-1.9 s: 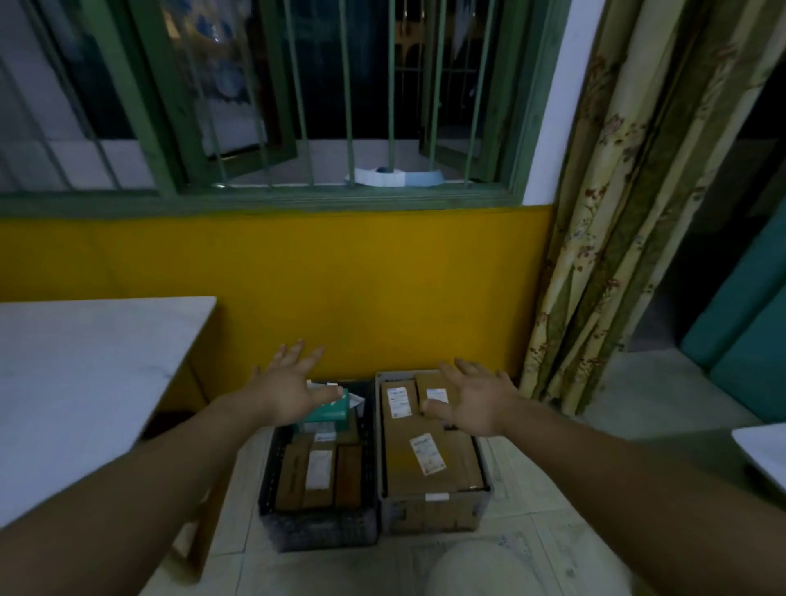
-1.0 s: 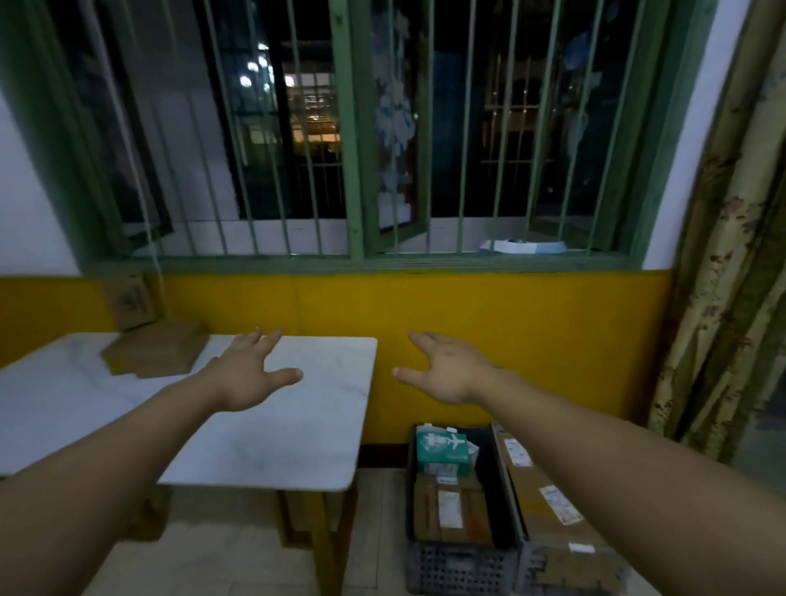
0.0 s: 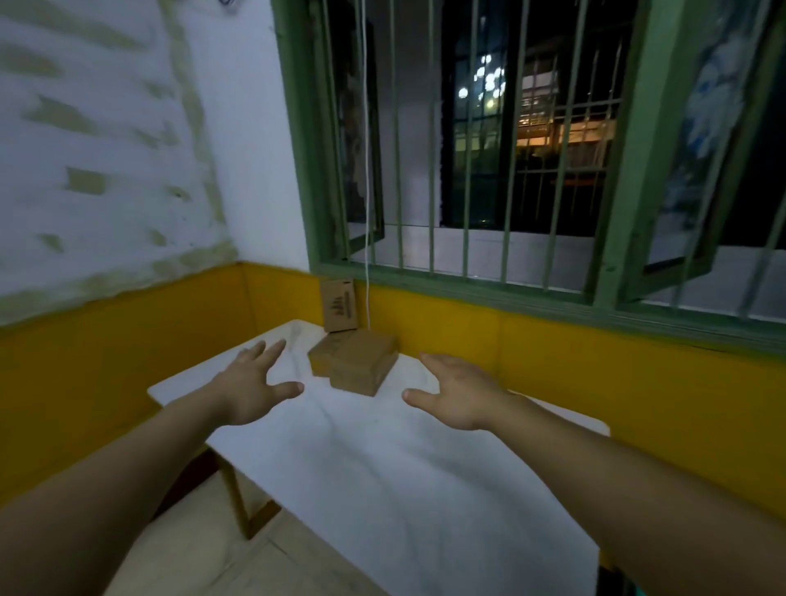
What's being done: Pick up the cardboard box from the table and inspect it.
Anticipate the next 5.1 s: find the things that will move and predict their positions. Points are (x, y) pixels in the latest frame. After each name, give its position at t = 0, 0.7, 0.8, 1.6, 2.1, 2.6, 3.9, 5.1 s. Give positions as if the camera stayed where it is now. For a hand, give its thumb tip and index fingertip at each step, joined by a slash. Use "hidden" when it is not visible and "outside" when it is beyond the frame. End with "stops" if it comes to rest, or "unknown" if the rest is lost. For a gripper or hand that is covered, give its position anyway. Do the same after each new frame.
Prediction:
brown cardboard box with blue and white shipping label: (365, 361) (365, 361) (365, 361) (360, 364) (365, 322) (367, 221) (350, 208) (361, 232)
left hand: (304, 380)/(280, 332) (274, 330)/(266, 307) (289, 331)/(281, 310) (334, 357)/(333, 355) (322, 320)/(328, 310) (315, 246)/(313, 227) (314, 213)/(323, 210) (291, 223)/(318, 210)
right hand: (401, 389)/(420, 347) (320, 335)/(345, 317) (327, 333)/(353, 317) (362, 364)/(376, 362) (352, 331)/(374, 323) (348, 251)/(372, 228) (323, 223)/(341, 195) (345, 226)/(379, 191)

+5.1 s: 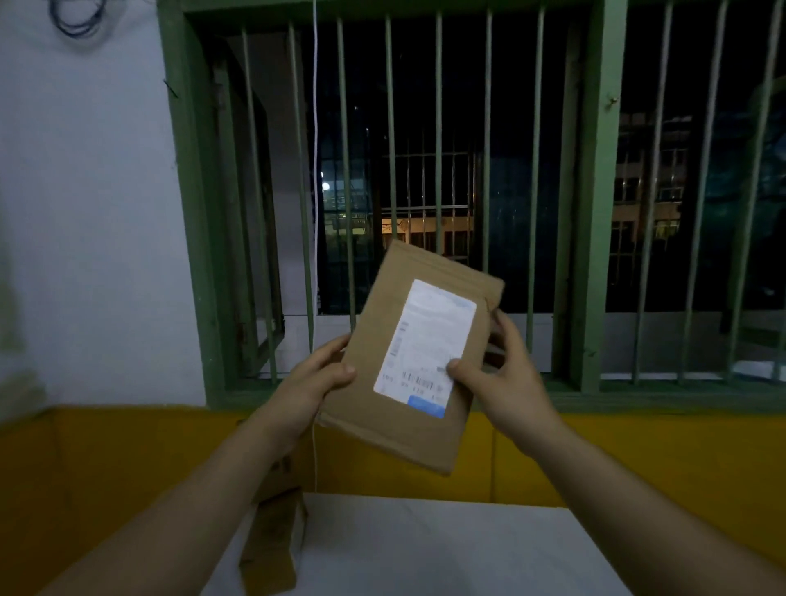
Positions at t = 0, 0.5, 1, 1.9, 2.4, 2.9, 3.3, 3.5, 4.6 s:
brown cardboard box with blue and white shipping label: (411, 356) (408, 413) (411, 331) (408, 341) (412, 347) (419, 358) (416, 340) (417, 336) (416, 354)
left hand: (359, 367)/(359, 333) (349, 378)/(380, 335) (342, 350)/(334, 340) (343, 312)/(346, 285) (334, 312)/(344, 290) (329, 317)/(361, 353) (359, 341)/(359, 346) (337, 327)/(357, 340) (350, 334)/(348, 328)
right hand: (447, 359)/(485, 304) (479, 384)/(453, 318) (473, 327)/(495, 296) (468, 330)/(469, 301) (482, 335)/(462, 315) (495, 318)/(467, 332) (472, 340)/(469, 352) (488, 329)/(469, 343) (466, 338)/(476, 325)

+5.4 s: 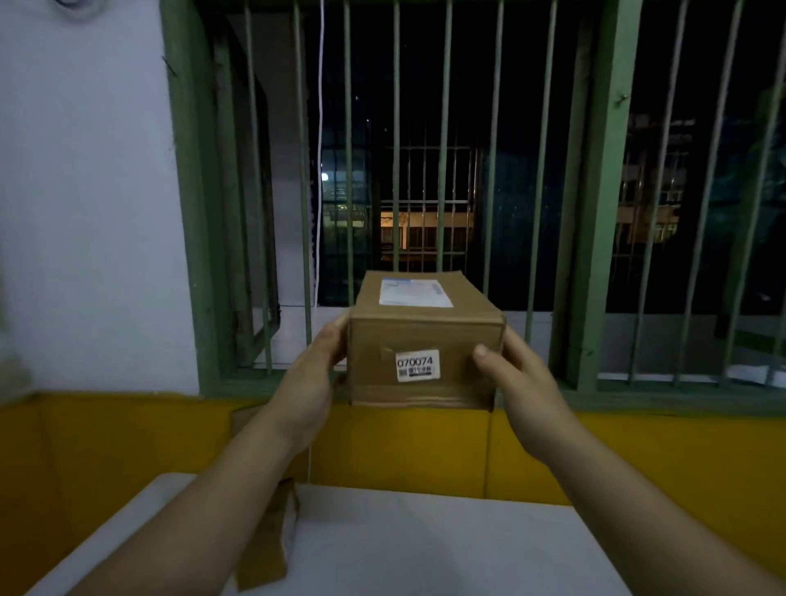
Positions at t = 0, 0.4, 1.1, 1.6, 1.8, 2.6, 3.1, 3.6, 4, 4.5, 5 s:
brown cardboard box with blue and white shipping label: (422, 338) (423, 347) (419, 338) (416, 321) (426, 332) (408, 330) (412, 333) (411, 326) (399, 327) (418, 335) (411, 333)
left hand: (338, 313)/(370, 308) (361, 339)/(371, 316) (334, 320)/(358, 341) (354, 344)/(351, 319) (377, 344)/(382, 329) (347, 328)/(388, 345) (346, 339)/(339, 314) (344, 334)/(368, 326) (332, 343)/(361, 343) (387, 351)/(390, 326) (348, 336)/(385, 346)
right hand: (464, 339)/(464, 309) (473, 331)/(463, 314) (490, 323)/(473, 338) (461, 335)/(486, 307) (447, 351)/(461, 318) (464, 341)/(450, 311) (452, 359)/(471, 333) (473, 341)/(470, 316) (466, 342)/(478, 318) (440, 368)/(453, 332) (463, 351)/(450, 327)

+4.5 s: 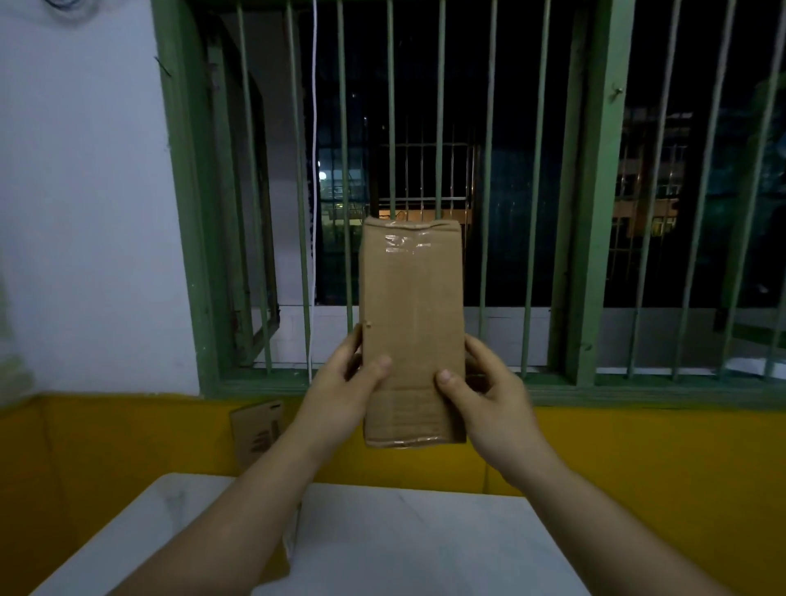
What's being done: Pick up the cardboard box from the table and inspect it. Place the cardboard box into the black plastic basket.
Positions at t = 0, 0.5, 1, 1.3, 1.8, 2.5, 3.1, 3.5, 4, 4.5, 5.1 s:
brown cardboard box with blue and white shipping label: (413, 332) (405, 330) (409, 335) (415, 327) (409, 323) (406, 334) (608, 426) outside outside outside outside
left hand: (383, 348)/(385, 323) (344, 334)/(380, 343) (356, 348)/(341, 317) (372, 337)/(365, 312) (346, 347)/(369, 328) (345, 353)/(365, 340) (523, 437)/(538, 403) outside outside outside outside
right hand: (435, 365)/(448, 329) (457, 347)/(445, 323) (444, 366)/(487, 329) (455, 360)/(475, 318) (462, 352)/(475, 309) (481, 355)/(470, 325) (689, 486)/(714, 420) outside outside outside outside

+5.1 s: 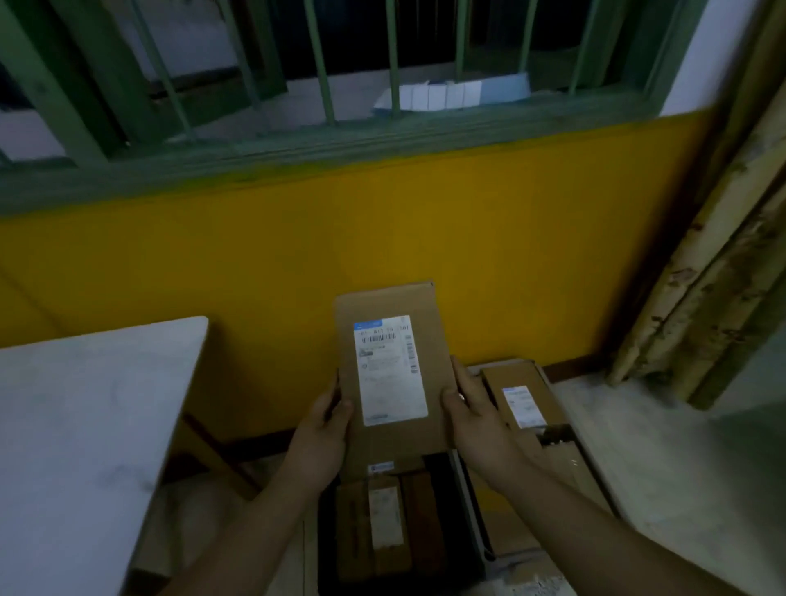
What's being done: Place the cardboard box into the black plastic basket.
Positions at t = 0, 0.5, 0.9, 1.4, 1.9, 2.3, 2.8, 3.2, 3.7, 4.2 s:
brown cardboard box with blue and white shipping label: (394, 375) (419, 469) (424, 492) (423, 486) stops
left hand: (349, 391)/(343, 365) (395, 480)/(392, 460) (406, 496)/(404, 478) (407, 490)/(399, 468) (431, 533)/(404, 476) (421, 530)/(400, 488) (418, 522)/(396, 486) (421, 524)/(401, 484) (419, 520)/(400, 485) (405, 500)/(401, 490)
right hand: (446, 382)/(447, 351) (447, 475)/(451, 453) (441, 498)/(447, 472) (426, 510)/(439, 469) (422, 531)/(423, 481) (426, 535)/(425, 490) (433, 521)/(428, 489) (432, 528)/(430, 496) (429, 525)/(430, 493) (412, 540)/(414, 491)

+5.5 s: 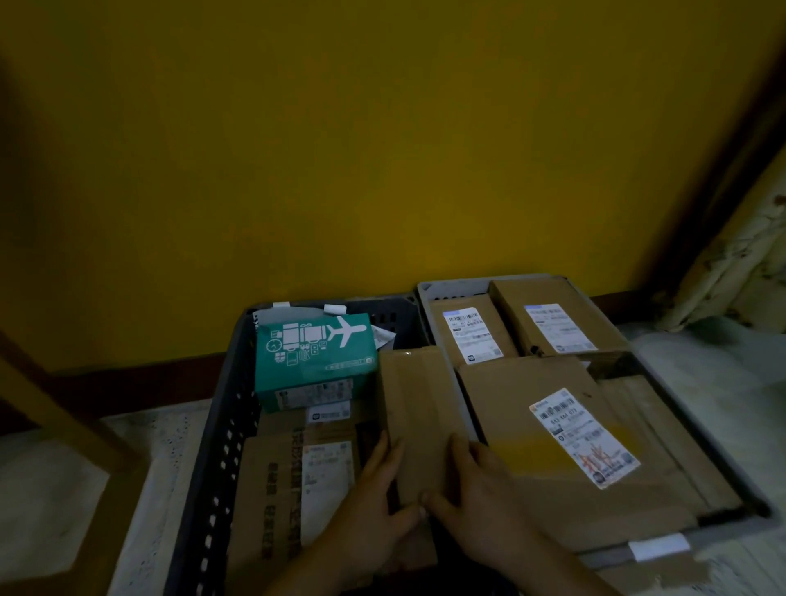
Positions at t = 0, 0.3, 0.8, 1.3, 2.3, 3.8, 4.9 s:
brown cardboard box with blue and white shipping label: (422, 424) (421, 415) (418, 420) (410, 427) (398, 377) (411, 335) (411, 335)
left hand: (428, 496)/(403, 425) (424, 484)/(403, 416) (395, 463)/(399, 411) (314, 404)/(321, 360) (278, 398)/(299, 363) (282, 299)/(259, 272) unknown
right hand: (419, 486)/(449, 420) (416, 474)/(439, 411) (382, 498)/(408, 412) (369, 456)/(397, 391) (373, 387)/(395, 339) (367, 254)/(406, 218) unknown

